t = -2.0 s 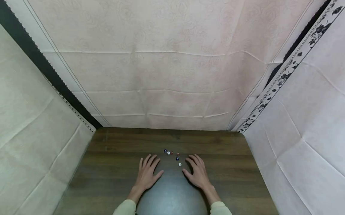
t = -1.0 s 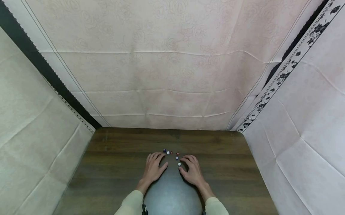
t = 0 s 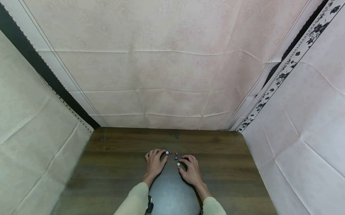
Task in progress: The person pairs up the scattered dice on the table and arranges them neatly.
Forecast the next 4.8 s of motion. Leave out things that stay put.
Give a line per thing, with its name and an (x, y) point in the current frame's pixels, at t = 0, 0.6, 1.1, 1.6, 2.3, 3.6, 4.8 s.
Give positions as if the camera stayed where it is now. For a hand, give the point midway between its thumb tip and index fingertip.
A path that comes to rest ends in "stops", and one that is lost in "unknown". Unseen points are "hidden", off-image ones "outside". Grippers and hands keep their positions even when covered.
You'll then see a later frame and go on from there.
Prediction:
white die: (178, 164) (179, 164) (178, 165) (179, 164) (177, 169) (173, 174) (173, 174)
right hand: (177, 164) (177, 165) (177, 165) (177, 165) (175, 170) (172, 175) (172, 175)

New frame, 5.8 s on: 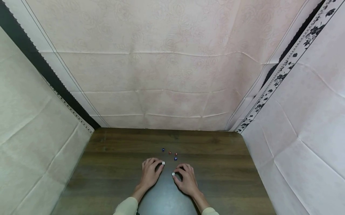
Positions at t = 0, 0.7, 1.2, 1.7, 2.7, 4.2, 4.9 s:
white die: (163, 163) (167, 171) (170, 173) stops
left hand: (162, 164) (167, 172) (169, 174) stops
right hand: (172, 175) (172, 175) (172, 175) (172, 175) (172, 175) (174, 171) (177, 161)

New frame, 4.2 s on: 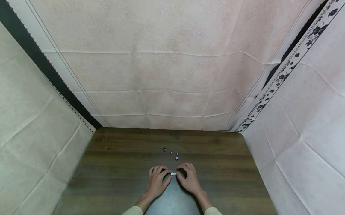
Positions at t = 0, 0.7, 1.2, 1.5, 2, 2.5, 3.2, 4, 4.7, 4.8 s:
right hand: (175, 171) (178, 161) (176, 159) (176, 159) (176, 159) (176, 159) (176, 159) (177, 160) (175, 165) (175, 166)

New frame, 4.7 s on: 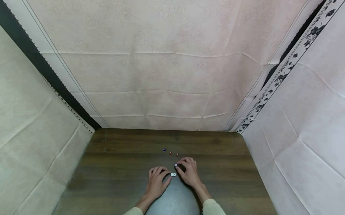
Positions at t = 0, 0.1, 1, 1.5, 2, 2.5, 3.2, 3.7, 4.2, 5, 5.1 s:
left hand: (171, 176) (171, 175) (171, 176) (171, 176) (171, 175) (171, 175) (171, 175) (171, 176) (169, 174) (164, 163) (163, 162)

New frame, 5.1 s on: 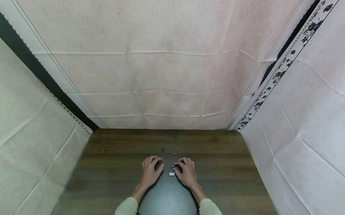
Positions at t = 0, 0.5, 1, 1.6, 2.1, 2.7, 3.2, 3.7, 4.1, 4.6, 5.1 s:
blue die: (163, 150) (163, 150) (163, 150) (163, 150) (163, 150) (163, 149) (162, 149) (163, 151) (163, 152) (165, 158) (168, 164)
left hand: (162, 162) (160, 155) (161, 152) (161, 151) (162, 150) (162, 150) (162, 150) (161, 152) (162, 153) (164, 159) (167, 165)

